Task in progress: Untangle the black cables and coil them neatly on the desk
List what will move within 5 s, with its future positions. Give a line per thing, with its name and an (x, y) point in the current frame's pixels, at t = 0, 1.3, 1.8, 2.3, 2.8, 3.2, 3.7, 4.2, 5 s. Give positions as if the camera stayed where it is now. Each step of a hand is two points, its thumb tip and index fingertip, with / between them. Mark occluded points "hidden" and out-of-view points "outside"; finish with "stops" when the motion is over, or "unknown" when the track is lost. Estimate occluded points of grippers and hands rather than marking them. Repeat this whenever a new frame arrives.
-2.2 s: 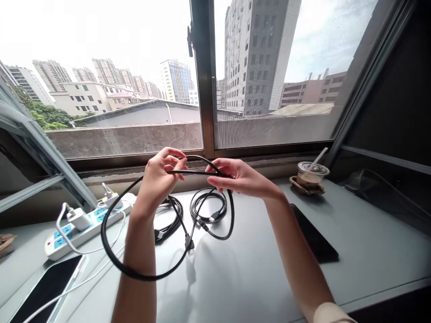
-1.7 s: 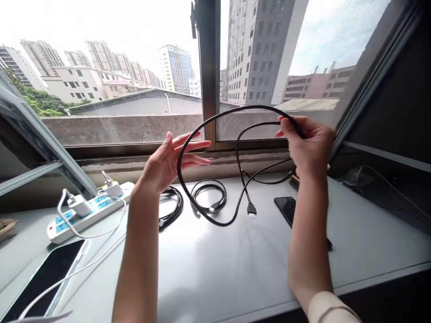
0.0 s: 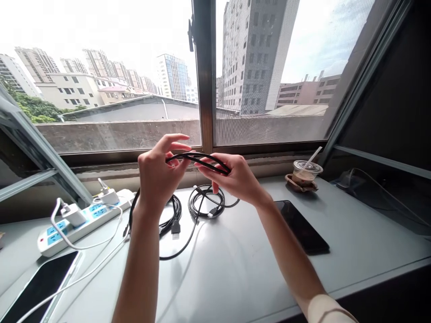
black HDMI cable: (185, 193) (236, 157) (226, 166) (231, 187) (229, 197) (295, 170) (284, 161) (234, 172) (212, 176)
left hand: (189, 154)/(188, 140) (206, 180)/(204, 183) (170, 162)/(177, 169) (192, 153)/(198, 152) (222, 164)/(217, 147) (251, 225)/(240, 226) (224, 174)/(227, 171) (214, 153)/(213, 163) (181, 146)/(188, 151)
right hand: (201, 170)/(198, 168) (268, 136)/(275, 131) (265, 141)/(263, 135) (231, 153)/(231, 154) (231, 152)/(237, 163) (303, 128)/(306, 136) (287, 137)/(278, 138) (270, 148)/(260, 146) (252, 141)/(248, 139)

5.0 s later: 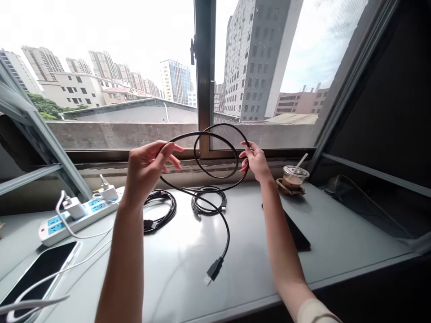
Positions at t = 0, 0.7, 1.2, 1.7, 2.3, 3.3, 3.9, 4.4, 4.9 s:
black HDMI cable: (205, 175) (209, 196) (238, 195) (236, 174) (227, 186) (216, 172) (220, 195) (236, 178) (242, 155)
left hand: (179, 147)/(184, 152) (201, 156)/(194, 162) (208, 165)/(215, 174) (226, 212)/(214, 225) (207, 170)/(211, 163) (185, 149)/(185, 174) (209, 164)/(208, 180) (210, 165)/(204, 179) (219, 169)/(217, 185)
right hand: (244, 146)/(240, 144) (219, 154)/(208, 158) (232, 164)/(235, 150) (252, 138)/(256, 130) (234, 149)/(236, 140) (228, 152)/(233, 162) (208, 183)/(206, 167) unknown

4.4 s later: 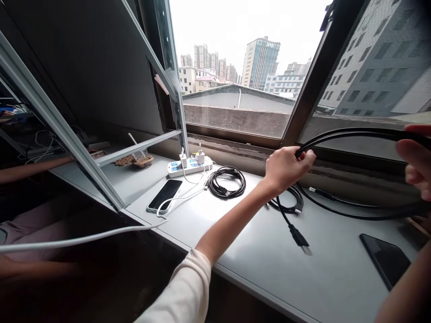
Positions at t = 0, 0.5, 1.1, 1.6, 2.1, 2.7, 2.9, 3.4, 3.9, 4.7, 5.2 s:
black HDMI cable: (357, 178) (389, 150) (330, 136) (315, 150) (307, 160) (312, 155) (307, 156) (309, 160) (307, 164) (309, 164) (310, 166)
left hand: (315, 152)/(301, 166) (322, 161)/(309, 178) (299, 136)/(301, 148) (292, 140)/(296, 136) (317, 133)/(296, 134) (307, 119)/(293, 143) (307, 121)/(288, 148) (302, 121)/(284, 148) (301, 124)/(283, 147) (302, 125)/(281, 146) (318, 130)/(279, 148)

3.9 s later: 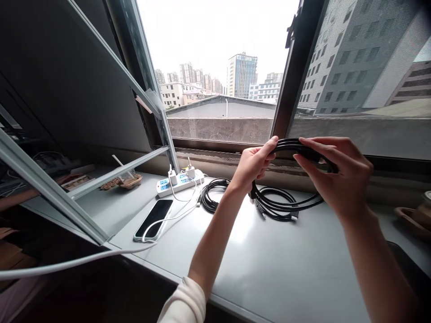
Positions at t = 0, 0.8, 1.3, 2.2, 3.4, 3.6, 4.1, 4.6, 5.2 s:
black HDMI cable: (293, 175) (297, 175) (298, 178) (294, 177) (309, 177) (306, 177) (278, 184) (271, 179) (277, 180)
left hand: (281, 136)/(267, 160) (282, 137)/(265, 159) (297, 142)/(263, 161) (292, 144)/(268, 161) (293, 146)/(310, 159) (295, 147)/(308, 162) (286, 149)/(290, 161) (297, 157)/(276, 175) (294, 154)/(265, 165)
right hand: (296, 159)/(302, 139) (299, 155)/(306, 136) (308, 155)/(303, 145) (288, 158)/(284, 138) (306, 148)/(308, 146) (308, 149)/(308, 147) (292, 162)/(290, 152) (290, 166)/(289, 161) (293, 157)/(285, 146)

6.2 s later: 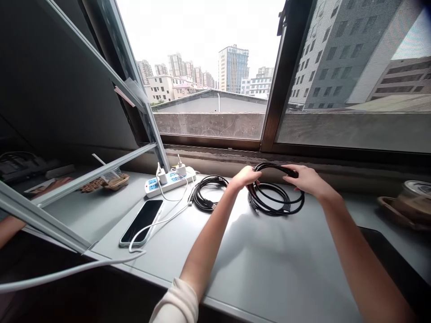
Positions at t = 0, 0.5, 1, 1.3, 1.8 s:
black HDMI cable: (276, 188) (274, 197) (273, 201) stops
left hand: (260, 177)/(262, 180) (263, 191)/(258, 188) (264, 190)/(259, 186) (265, 186)/(260, 180) (237, 172)/(233, 176)
right hand: (285, 179)/(281, 167) (284, 188)/(278, 180) (286, 190)/(277, 182) (283, 187)/(281, 181) (284, 178)/(284, 174)

